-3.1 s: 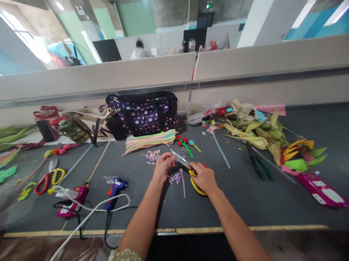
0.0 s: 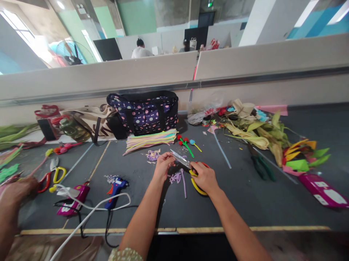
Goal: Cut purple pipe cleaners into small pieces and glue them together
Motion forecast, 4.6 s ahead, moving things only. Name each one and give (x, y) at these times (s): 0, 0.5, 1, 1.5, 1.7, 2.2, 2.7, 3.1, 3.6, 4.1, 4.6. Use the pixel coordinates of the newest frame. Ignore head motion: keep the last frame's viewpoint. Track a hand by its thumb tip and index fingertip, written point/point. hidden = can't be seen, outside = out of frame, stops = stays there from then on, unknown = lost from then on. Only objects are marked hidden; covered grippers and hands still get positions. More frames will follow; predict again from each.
yellow and red handled scissors: (191, 168) (191, 168) (191, 169) (196, 168) (195, 167) (197, 165) (200, 163) (206, 157) (210, 156) (216, 153) (213, 154)
red pipe cleaner flowers with green stems: (185, 144) (185, 144) (185, 144) (185, 144) (185, 144) (185, 144) (185, 144) (185, 144) (189, 142) (203, 141) (192, 140)
blue pipe cleaner flower with yellow stem: (195, 145) (195, 145) (195, 145) (195, 145) (195, 145) (195, 145) (195, 145) (195, 145) (196, 145) (207, 140) (199, 142)
small purple pipe cleaner piece: (174, 159) (174, 160) (175, 159) (159, 153) (157, 155) hidden hidden hidden hidden hidden hidden
left hand: (176, 158)/(174, 157) (176, 158)/(173, 157) (176, 158)/(174, 157) (161, 155)/(162, 153) (154, 158)/(157, 156) (172, 164)/(172, 164) (173, 163)/(175, 161) (189, 156)/(187, 158) (192, 149)/(191, 152) (206, 152)/(205, 154) (194, 147)/(192, 149)
right hand: (194, 173)/(191, 168) (194, 173)/(191, 169) (194, 173)/(192, 171) (198, 170)/(197, 163) (198, 170)/(197, 163) (198, 169)/(197, 163) (202, 167)/(201, 162) (207, 163)/(207, 157) (210, 162)/(210, 156) (215, 160)/(216, 154) (213, 160)/(214, 154)

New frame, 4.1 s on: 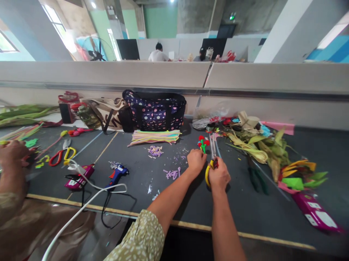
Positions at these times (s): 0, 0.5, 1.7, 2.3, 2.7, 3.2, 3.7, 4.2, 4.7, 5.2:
yellow and red handled scissors: (214, 157) (211, 158) (194, 163) (185, 167) (185, 168) (184, 168) (184, 168) (184, 169) (190, 165) (185, 167)
red pipe cleaner flowers with green stems: (203, 144) (193, 141) stops
blue pipe cleaner flower with yellow stem: (207, 144) (199, 146) stops
left hand: (205, 155)/(203, 157) (194, 149)/(192, 151) (168, 163)/(168, 163) (169, 156)/(168, 155) stops
right hand: (212, 164)/(214, 158) (210, 164)/(212, 158) (195, 169)/(194, 161) (189, 172)/(186, 165) (188, 173)/(185, 165) (188, 173)/(184, 165) (187, 173)/(184, 167) (187, 174)/(184, 171) (193, 171)/(191, 165) (189, 173)/(186, 166)

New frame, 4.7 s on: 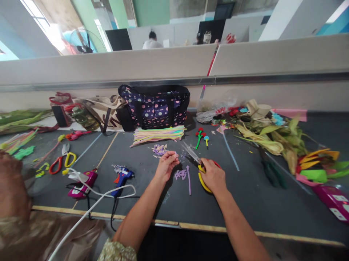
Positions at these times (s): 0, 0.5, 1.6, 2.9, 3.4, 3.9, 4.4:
yellow and red handled scissors: (199, 163) (194, 166) (193, 166) (193, 167) (193, 167) (198, 165) (194, 166)
right hand: (202, 169)/(200, 163) (199, 172)/(195, 165) (198, 173)/(194, 167) (197, 172)/(193, 166) (197, 173)/(194, 170) (201, 170)/(197, 164) (198, 172)/(195, 166)

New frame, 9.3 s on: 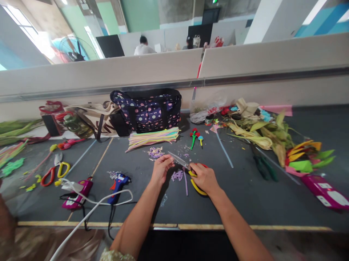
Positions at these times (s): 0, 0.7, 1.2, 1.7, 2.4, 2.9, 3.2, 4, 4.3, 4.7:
yellow and red handled scissors: (190, 168) (192, 166) (191, 167) (190, 167) (189, 168) (189, 168) (189, 168) (198, 163) stops
small purple pipe cleaner piece: (173, 159) (173, 158) (173, 159) (173, 159) (173, 159) (173, 159) (173, 159) (158, 152) (155, 154) (158, 152)
left hand: (173, 159)/(171, 157) (172, 159)/(170, 156) (173, 159)/(170, 156) (173, 159)/(171, 157) (173, 160)/(171, 157) (173, 159)/(171, 157) (173, 160)/(171, 158) (159, 154)/(158, 153) (152, 157)/(154, 155) (158, 156)/(159, 154)
right hand: (194, 173)/(191, 171) (195, 172)/(193, 166) (195, 173)/(191, 168) (194, 172)/(191, 169) (193, 173)/(190, 170) (193, 174)/(190, 171) (193, 174)/(190, 172) (200, 169)/(199, 163) stops

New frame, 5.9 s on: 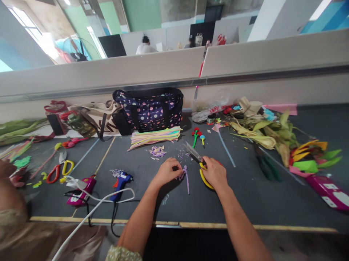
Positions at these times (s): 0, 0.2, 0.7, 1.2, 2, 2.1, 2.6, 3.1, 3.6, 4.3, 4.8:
yellow and red handled scissors: (201, 160) (201, 160) (193, 165) (191, 166) (191, 166) (191, 166) (191, 167) (197, 163) (192, 166) stops
small purple pipe cleaner piece: (182, 170) (180, 163) (175, 158) stops
left hand: (182, 171)/(182, 172) (180, 164)/(179, 164) (174, 157)/(172, 156) stops
right hand: (204, 168)/(203, 162) (204, 168)/(202, 162) (197, 171)/(193, 164) (195, 170)/(191, 165) (195, 171)/(191, 168) (194, 171)/(191, 168) (195, 172)/(192, 170) (199, 170)/(197, 164) (195, 172)/(192, 168) stops

